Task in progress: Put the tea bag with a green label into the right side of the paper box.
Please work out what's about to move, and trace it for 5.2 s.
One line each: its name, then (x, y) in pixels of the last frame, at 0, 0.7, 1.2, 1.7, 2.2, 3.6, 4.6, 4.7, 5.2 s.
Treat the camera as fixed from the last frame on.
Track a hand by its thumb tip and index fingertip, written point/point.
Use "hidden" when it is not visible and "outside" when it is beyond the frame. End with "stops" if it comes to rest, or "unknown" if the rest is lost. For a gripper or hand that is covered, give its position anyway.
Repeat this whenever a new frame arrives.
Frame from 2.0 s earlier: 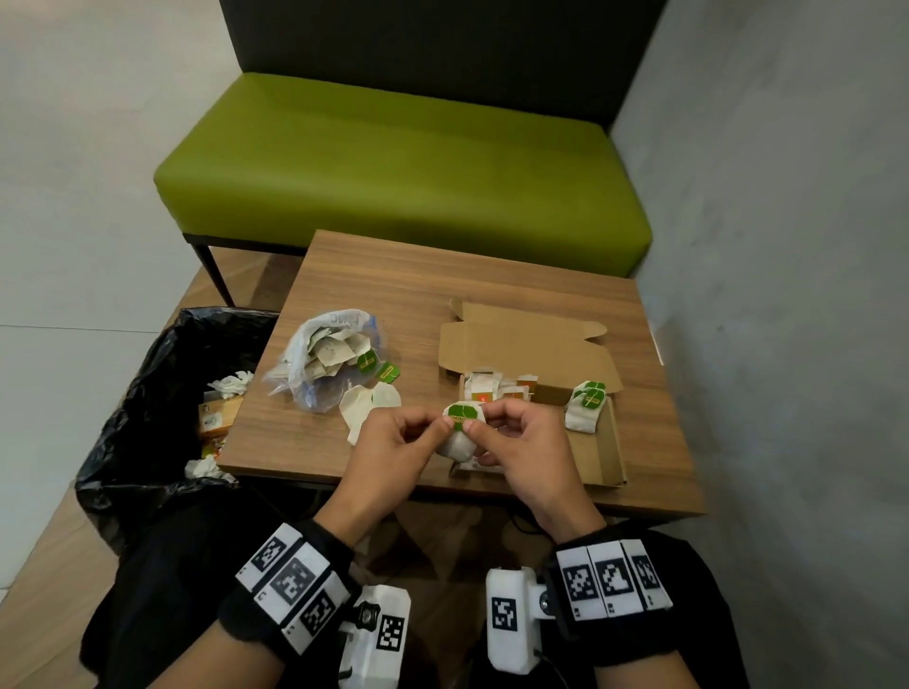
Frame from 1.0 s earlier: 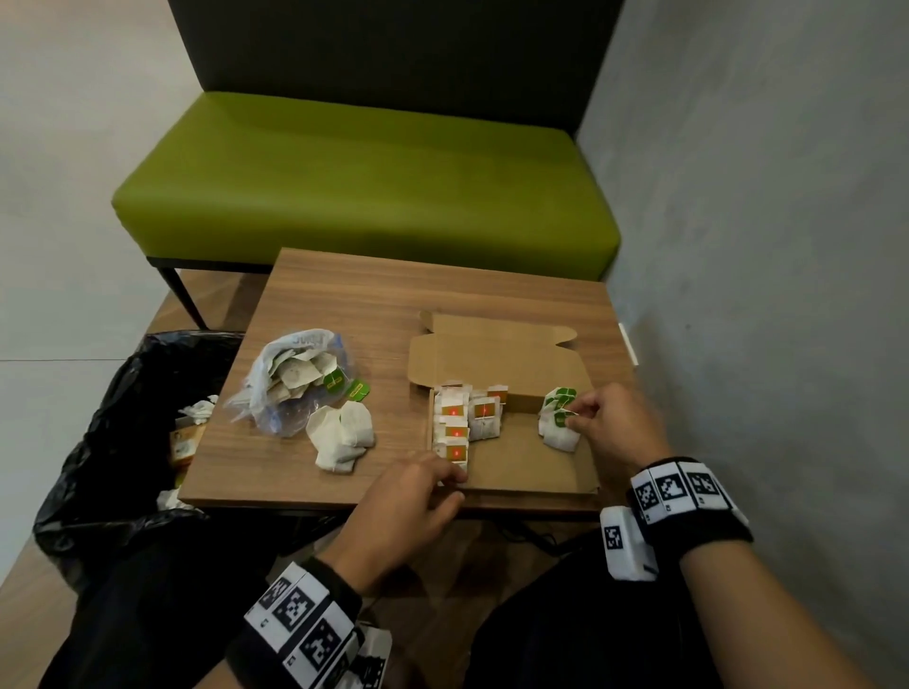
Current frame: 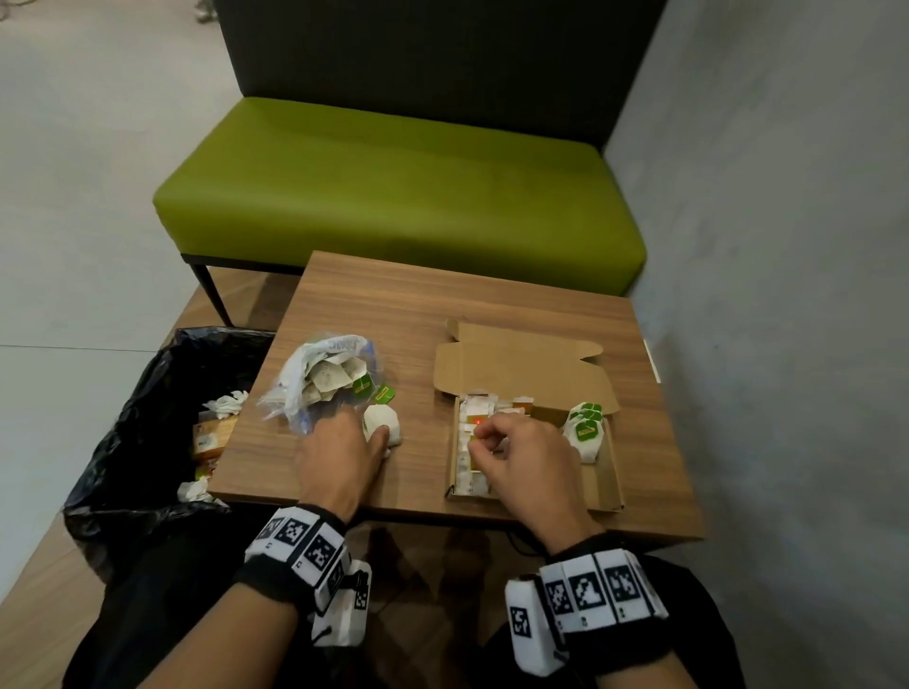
white tea bag with green label: (381, 423) (420, 420) (438, 428) (445, 422) (462, 463) (583, 454) stops
white tea bag with green label: hidden hidden hidden hidden hidden (371, 442) (368, 437) (370, 438) (406, 432)
left hand: (382, 424)/(359, 426) (411, 424)/(418, 409) (429, 424)/(436, 421) (443, 438)/(446, 432) (451, 440)/(465, 445) (515, 501)/(521, 480) (367, 445)/(349, 442) (362, 441)/(354, 434) (401, 438)/(390, 436)
right hand: (471, 436)/(473, 429) (438, 446)/(442, 379) (450, 431)/(448, 416) (441, 443)/(441, 430) (483, 450)/(478, 435) (597, 439)/(597, 430) (488, 461)/(493, 458) (484, 462)/(488, 462) (447, 446)/(457, 408)

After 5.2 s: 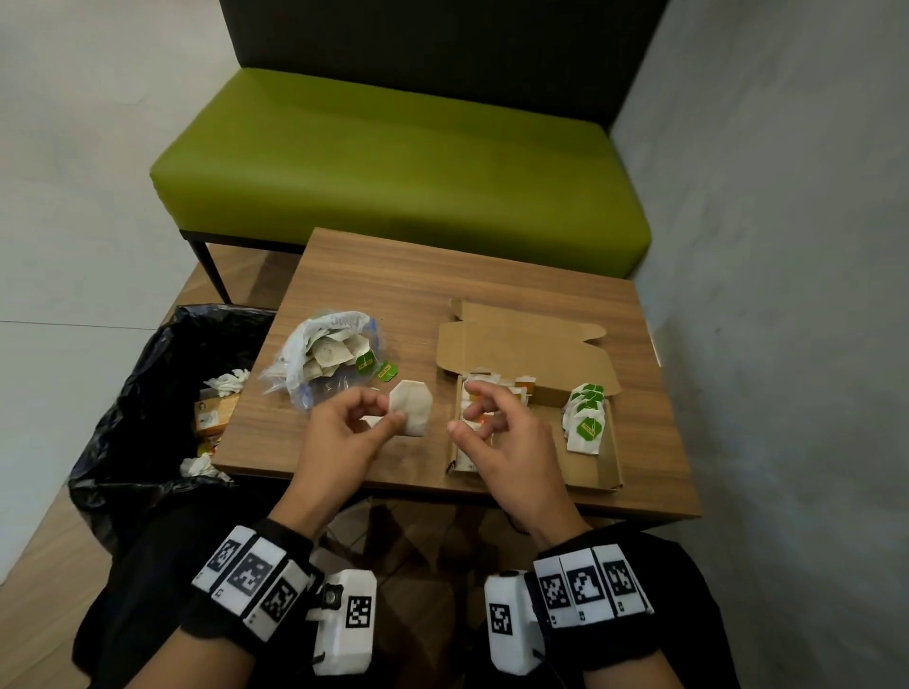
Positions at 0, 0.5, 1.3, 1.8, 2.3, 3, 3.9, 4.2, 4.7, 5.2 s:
white tea bag with green label: (411, 406) (540, 430) (589, 442) stops
white tea bag with green label: hidden (371, 407) (371, 407) (371, 407) (370, 410) (432, 428) (460, 499) (454, 498) (460, 495) (476, 488)
left hand: (404, 413)/(394, 411) (481, 465)/(482, 447) (477, 483)/(496, 476) (425, 441)/(430, 424) (366, 425)/(360, 435) (424, 424)/(439, 432) (453, 479)/(454, 490) (446, 477)/(443, 504) (453, 478)/(466, 490) (477, 499)/(485, 487)
right hand: (451, 421)/(461, 384) (538, 421)/(535, 415) (591, 433)/(581, 422) (599, 416)/(603, 399) (545, 428)/(548, 409) (430, 466)/(426, 419) (476, 444)/(470, 427) (473, 470)/(473, 451) (472, 489)/(465, 474) (480, 483)/(478, 469)

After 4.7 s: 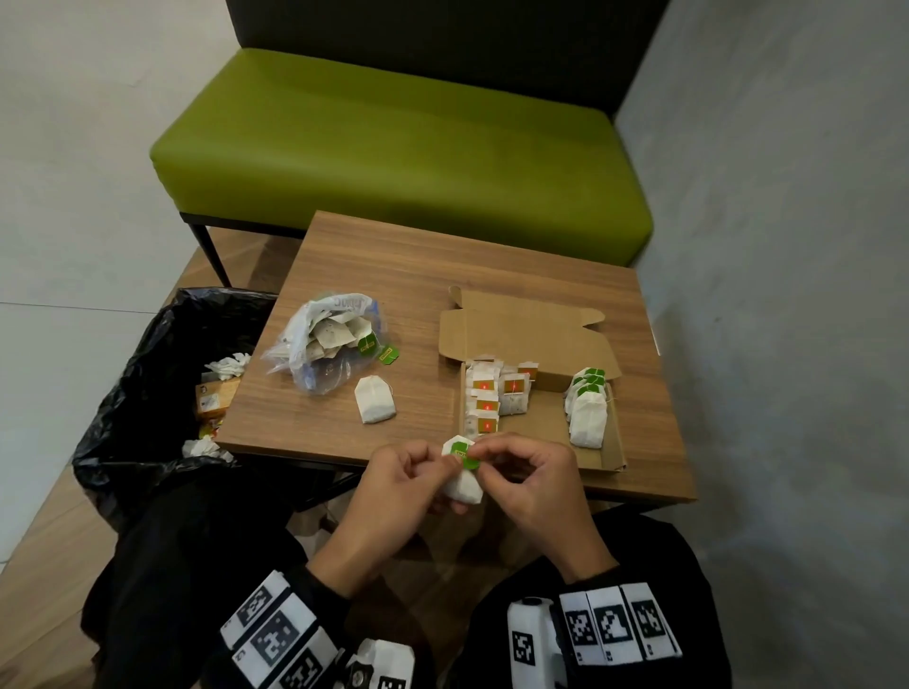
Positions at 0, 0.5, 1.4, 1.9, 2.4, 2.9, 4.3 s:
white tea bag with green label: (462, 470) (477, 463) (589, 435) (587, 429) (587, 428) (588, 426) hidden
white tea bag with green label: (374, 401) (374, 401) (374, 401) (374, 401) (382, 391) (382, 413) (592, 440)
left hand: (454, 456)/(467, 468) (477, 477)/(485, 465) (491, 481)/(500, 443) (490, 482)/(502, 448) (376, 400)/(368, 391) (388, 419)/(375, 412) (484, 474)/(492, 438)
right hand: (473, 467)/(466, 451) (481, 461)/(479, 446) (596, 428)/(590, 417) (594, 415)/(598, 399) (519, 423)/(521, 411) (464, 440)/(466, 426) (593, 431)/(592, 427)

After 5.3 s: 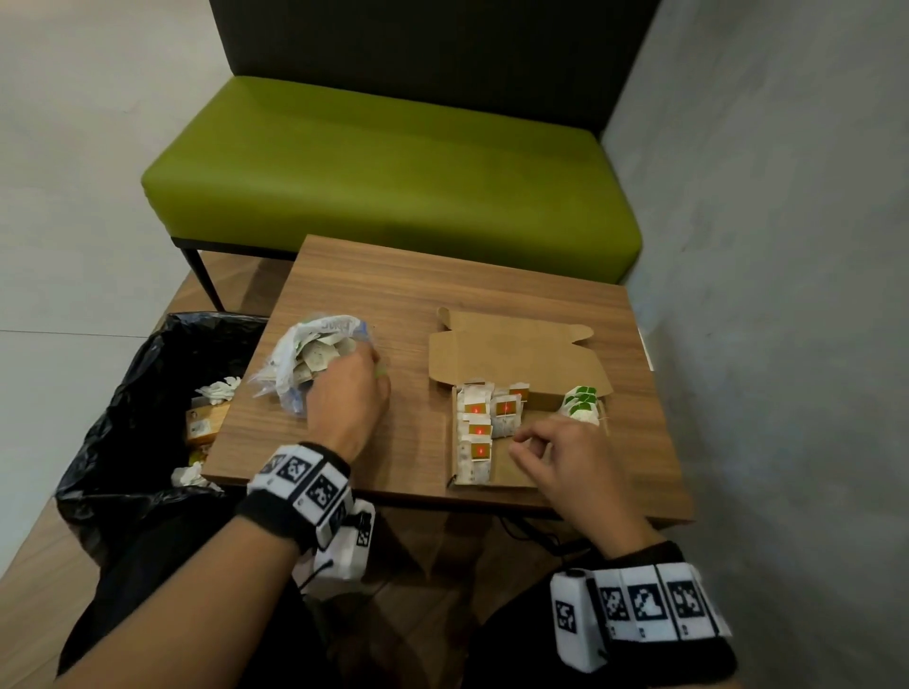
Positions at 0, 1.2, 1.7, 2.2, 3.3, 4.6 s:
white tea bag with green label: hidden hidden (394, 420) (390, 445) (402, 421) (428, 545)
white tea bag with green label: hidden hidden hidden (405, 436) (408, 426) (386, 427)
left hand: (384, 370)/(375, 361) (358, 355)/(351, 365) (393, 350)/(380, 358) (418, 405)/(409, 405) (377, 349)/(381, 373) (433, 520)/(434, 528)
right hand: (510, 439)/(508, 435) (469, 460)/(468, 456) (443, 432)/(447, 402) (423, 398)/(419, 394) (445, 406)/(441, 384) (487, 467)/(478, 470)

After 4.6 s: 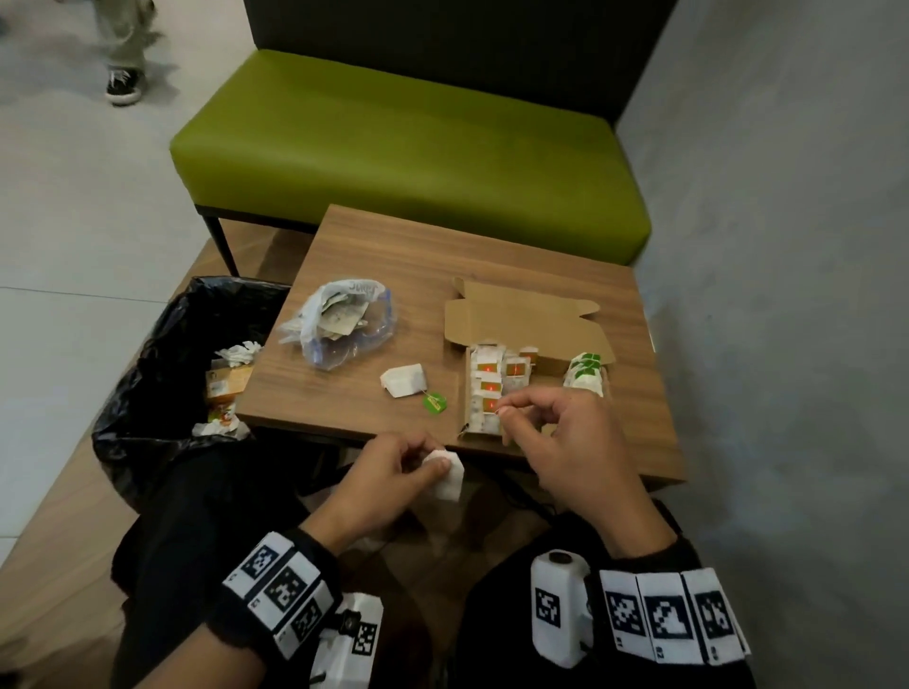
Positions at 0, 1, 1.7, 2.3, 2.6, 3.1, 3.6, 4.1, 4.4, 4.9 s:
white tea bag with green label: (445, 475) (464, 534) (526, 602) (550, 602) (571, 604) (598, 543) (622, 480) (597, 423) (590, 425) (590, 421)
left hand: (448, 458)/(449, 465) (467, 490)/(472, 515) (534, 560)/(537, 584) (539, 548)/(560, 596) (570, 561)/(587, 580) (584, 552)/(597, 539) (600, 486)/(610, 476) (549, 469)/(541, 421) stops
right hand: (502, 403)/(494, 407) (457, 596)/(465, 606) (545, 554)/(543, 529) (556, 578)/(554, 562) (570, 573)/(564, 558) (604, 538)/(611, 528) (623, 481)/(627, 459) (599, 411)/(595, 405) (590, 425)/(584, 419) (589, 423)/(588, 397)

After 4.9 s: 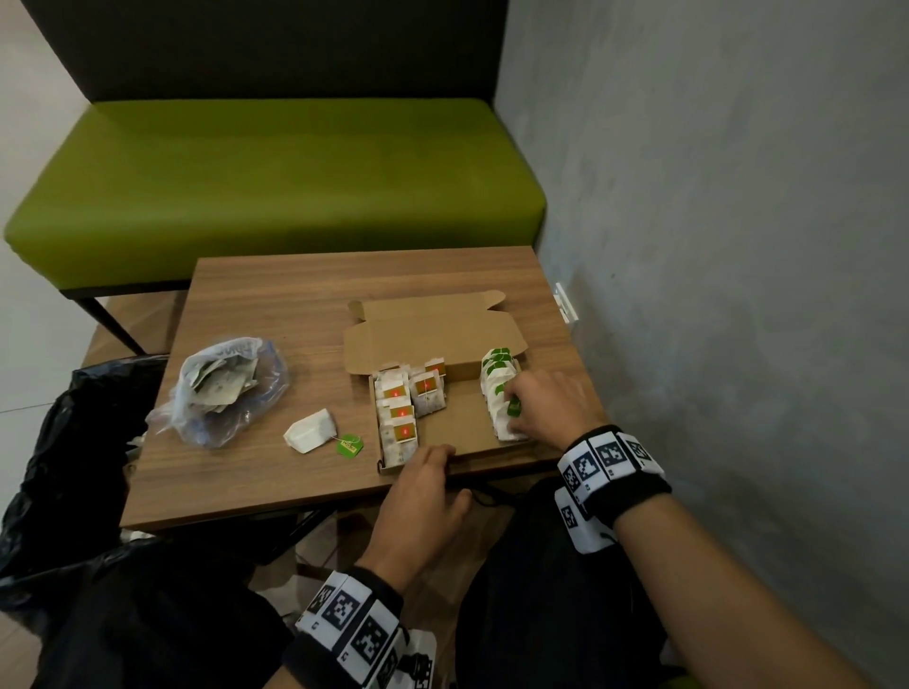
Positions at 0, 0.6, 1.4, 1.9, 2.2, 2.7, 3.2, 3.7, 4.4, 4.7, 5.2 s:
white tea bag with green label: (310, 430) (310, 430) (316, 435) (315, 462) (321, 479) (406, 494) (417, 470) (420, 474) (374, 454) (384, 452) (377, 460)
left hand: (469, 481)/(457, 434) (471, 481)/(460, 434) (312, 454)/(308, 447) (305, 509)/(312, 483) (330, 479)/(326, 483) (390, 490)/(388, 437) (408, 474)/(421, 470) (406, 469)/(418, 472) (366, 445)/(373, 450) (372, 444)/(379, 454) (365, 441)/(374, 456)
right hand: (509, 420)/(504, 393) (513, 425)/(504, 410) (441, 488)/(438, 472) (385, 502)/(387, 485) (374, 506)/(373, 469) (411, 519)/(404, 510) (400, 554)/(404, 499) (448, 458)/(401, 474) (421, 510)/(396, 539) (360, 552)/(369, 488) (388, 545)/(391, 517)

